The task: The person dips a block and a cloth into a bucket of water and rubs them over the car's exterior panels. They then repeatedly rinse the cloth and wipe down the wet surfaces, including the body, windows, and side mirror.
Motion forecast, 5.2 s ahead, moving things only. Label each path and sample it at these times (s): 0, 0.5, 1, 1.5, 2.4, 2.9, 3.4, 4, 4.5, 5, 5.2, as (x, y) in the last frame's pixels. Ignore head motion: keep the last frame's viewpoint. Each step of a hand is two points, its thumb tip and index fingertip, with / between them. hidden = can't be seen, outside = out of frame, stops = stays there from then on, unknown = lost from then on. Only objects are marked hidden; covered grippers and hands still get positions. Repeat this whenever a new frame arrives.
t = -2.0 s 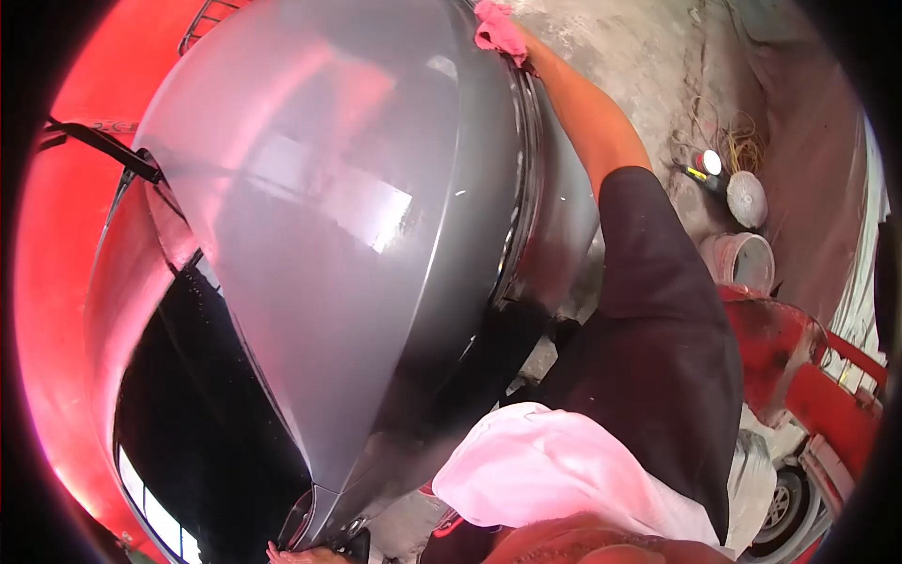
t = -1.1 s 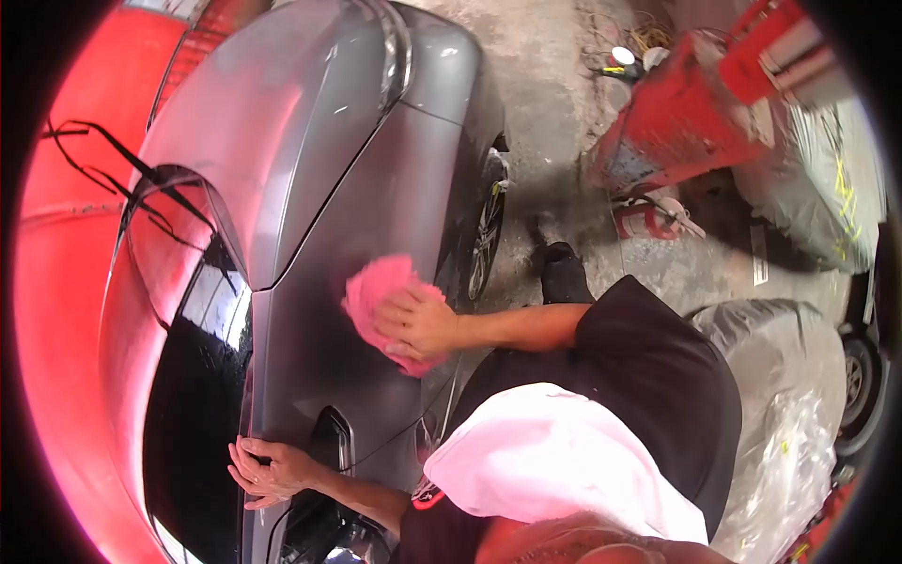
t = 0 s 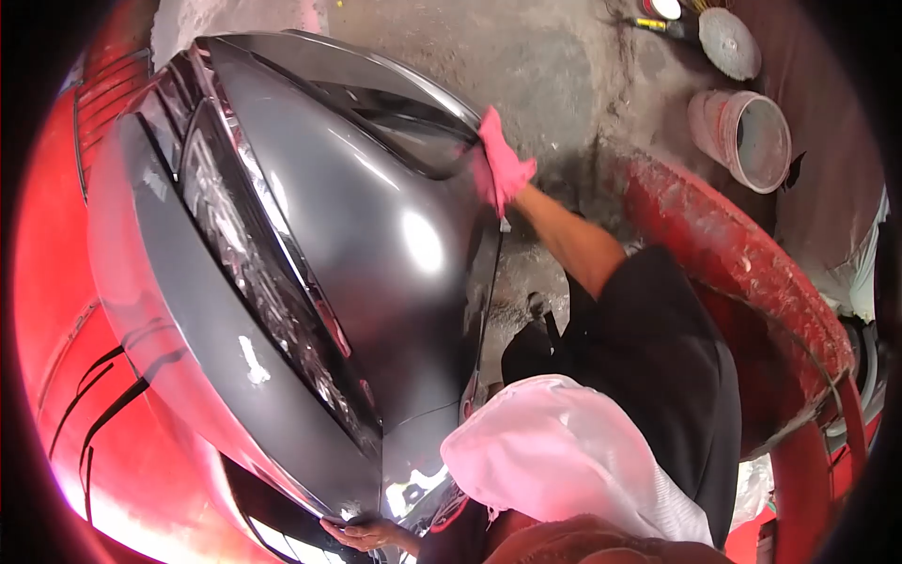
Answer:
pink cloth: (503, 164) (352, 153) (233, 56) (387, 326) (384, 532) (405, 548) (420, 475) (457, 405) (460, 435) (469, 430) (454, 473)
left hand: (342, 528)/(320, 518) (345, 528)/(322, 519) (344, 530)/(324, 521) (343, 525)/(322, 523) (399, 515)/(379, 525) outside (422, 472)/(414, 476) (434, 414)/(444, 406) (450, 453)/(458, 438) (466, 445)/(464, 432) (447, 486)/(447, 480)
right hand: (476, 132)/(466, 135) (312, 158)/(297, 108) (190, 79)/(193, 59) (356, 336)/(335, 283) (394, 545)/(387, 545) (292, 489)/(259, 489) (285, 480)/(258, 470) (286, 483)/(262, 465) (382, 563)/outside (381, 548)/(360, 551) (375, 545)/(355, 549)

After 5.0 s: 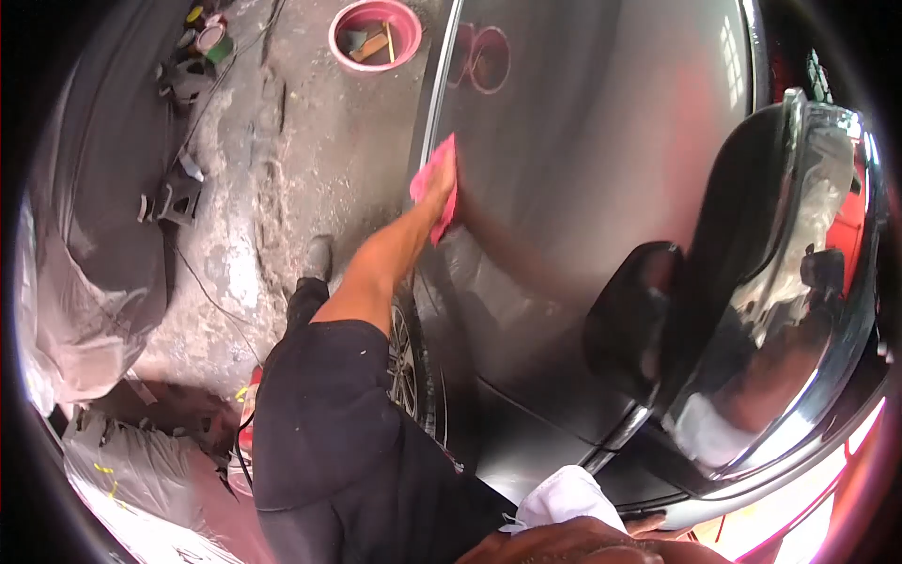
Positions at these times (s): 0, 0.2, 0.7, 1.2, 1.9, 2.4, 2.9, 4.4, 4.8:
pink cloth: (438, 188) (516, 44) (544, 278) (543, 392) (702, 60) hidden hidden hidden hidden
left hand: (453, 140)/(452, 141) (556, 22)/(545, 13) (561, 343)/(581, 302) (557, 441)/(588, 415) (675, 109)/(729, 113) unknown
right hand: (680, 494)/(704, 490) (675, 493)/(696, 494) (664, 504)/(695, 511) (660, 509)/(697, 517) (811, 475)/(806, 447) (820, 458)/(810, 442) (835, 455)/(824, 440) (769, 476)/(769, 467) (778, 459)/(784, 449)

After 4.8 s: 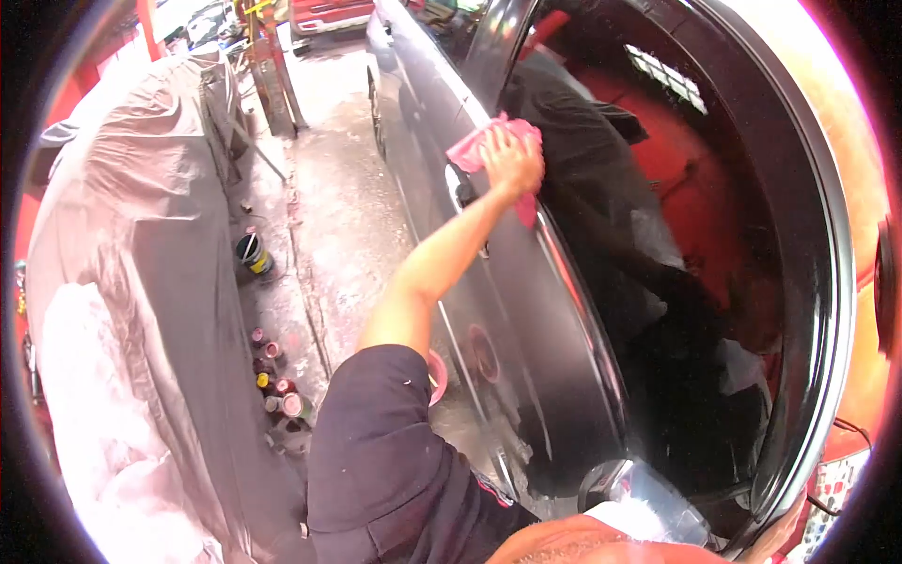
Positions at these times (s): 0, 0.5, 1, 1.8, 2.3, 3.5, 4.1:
pink cloth: (500, 158) (563, 412) (549, 388) (432, 168) (503, 341) (551, 521) outside
left hand: (531, 138)/(503, 123) (589, 462)/(593, 430) (599, 382)/(559, 338) (438, 137)/(431, 139) (536, 351)/(521, 324) (494, 442)/(502, 435) unknown
right hand: (793, 505)/(807, 485) (792, 499)/(808, 478) (795, 500)/(803, 483) (812, 507)/(806, 514) (813, 504)/(814, 504) (550, 512)/(568, 527) outside

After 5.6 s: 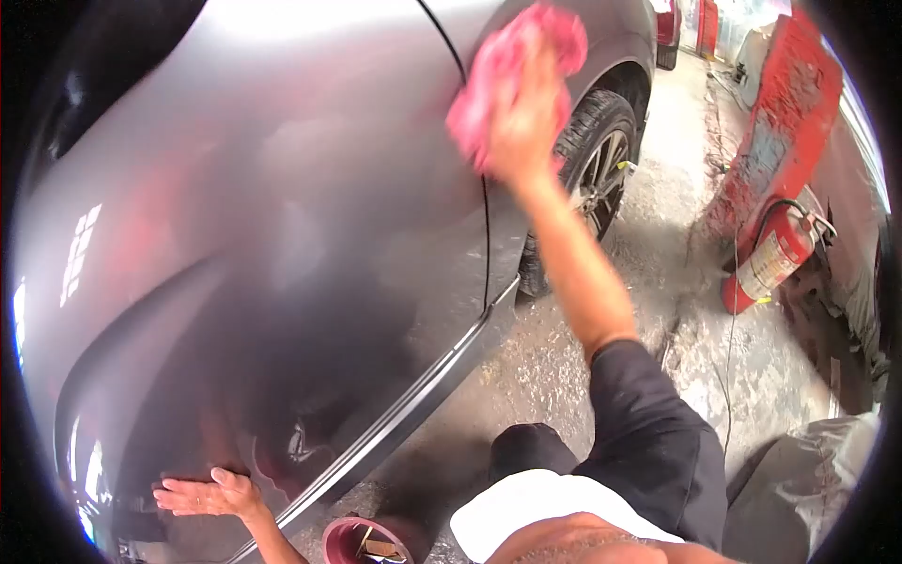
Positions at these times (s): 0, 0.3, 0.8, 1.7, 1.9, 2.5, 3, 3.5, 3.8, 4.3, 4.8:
pink cloth: (517, 85) (451, 345) (362, 511) (360, 544) (345, 526) (347, 560) (323, 533) outside outside (359, 554) (349, 532)
left hand: (210, 466)/(163, 478) (249, 472)/(196, 474) (377, 520)/(347, 482) (338, 563)/(334, 547) (323, 529)/(323, 509) (343, 553)/(355, 559) (308, 552)/(315, 520) outside outside (360, 563)/(357, 563) (363, 556)/(339, 542)
right hand: (497, 78)/(525, 35) (443, 367)/(434, 339) (344, 486)/(335, 477) (352, 539)/(350, 535) (313, 514)/(317, 512) outside/(323, 555) (319, 534)/(318, 522) outside outside (363, 551)/(362, 546) (352, 528)/(340, 519)

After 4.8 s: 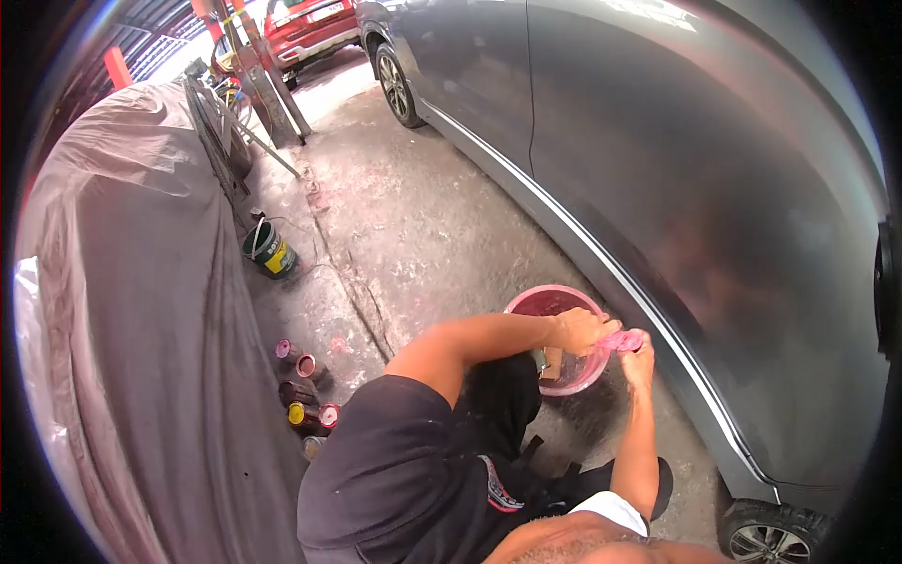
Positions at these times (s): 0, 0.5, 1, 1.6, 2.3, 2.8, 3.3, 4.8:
pink cloth: (617, 341) (620, 322) (658, 324) (684, 387) (675, 393) (660, 417) (676, 422) hidden
left hand: (589, 351)/(607, 327) (614, 314)/(615, 329) (596, 293)/(607, 296) (666, 363)/(688, 343) (665, 343)/(680, 319) (641, 367)/(665, 329) (653, 371)/(664, 362) (746, 219)/(750, 171)
right hand: (619, 343)/(627, 331) (644, 325)/(646, 321) (707, 323)/(700, 301) (741, 374)/(732, 348) (694, 409)/(701, 390) (699, 443)/(700, 435) (712, 460)/(737, 453) unknown

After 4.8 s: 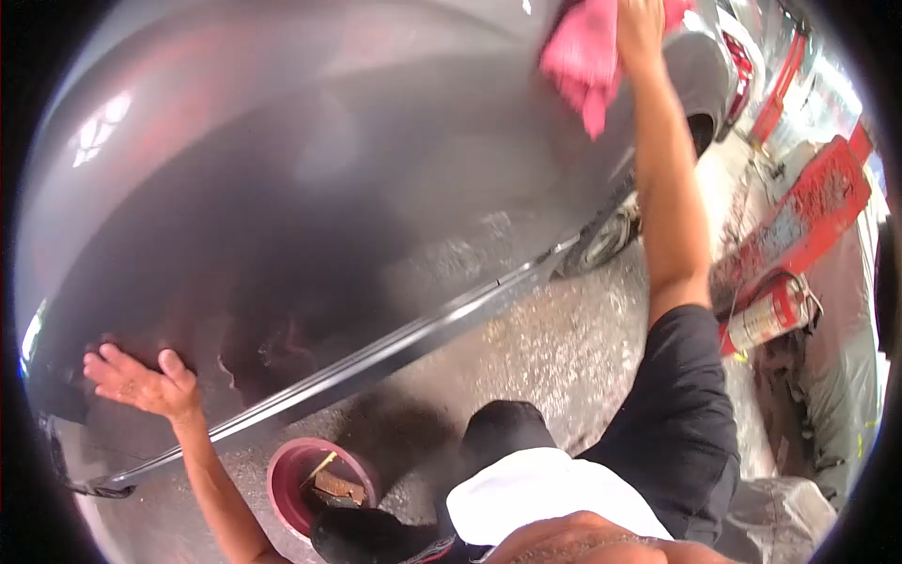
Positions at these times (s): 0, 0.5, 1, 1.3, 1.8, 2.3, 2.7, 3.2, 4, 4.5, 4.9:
pink cloth: (599, 49) (463, 304) (138, 277) (131, 278) hidden (85, 415) (218, 399) (208, 448) (332, 351) (125, 390) (112, 289)
left hand: (163, 346)/(105, 340) (163, 337)/(100, 340) (131, 433)/(72, 405) (164, 209)/(83, 166) unknown
right hand: outside (469, 260)/(512, 246) (113, 302)/(63, 262) outside (517, 125)/(549, 65) (533, 119)/(560, 80) (512, 124)/(554, 62) (531, 115)/(570, 58) (502, 138)/(550, 66) (506, 134)/(541, 66) unknown

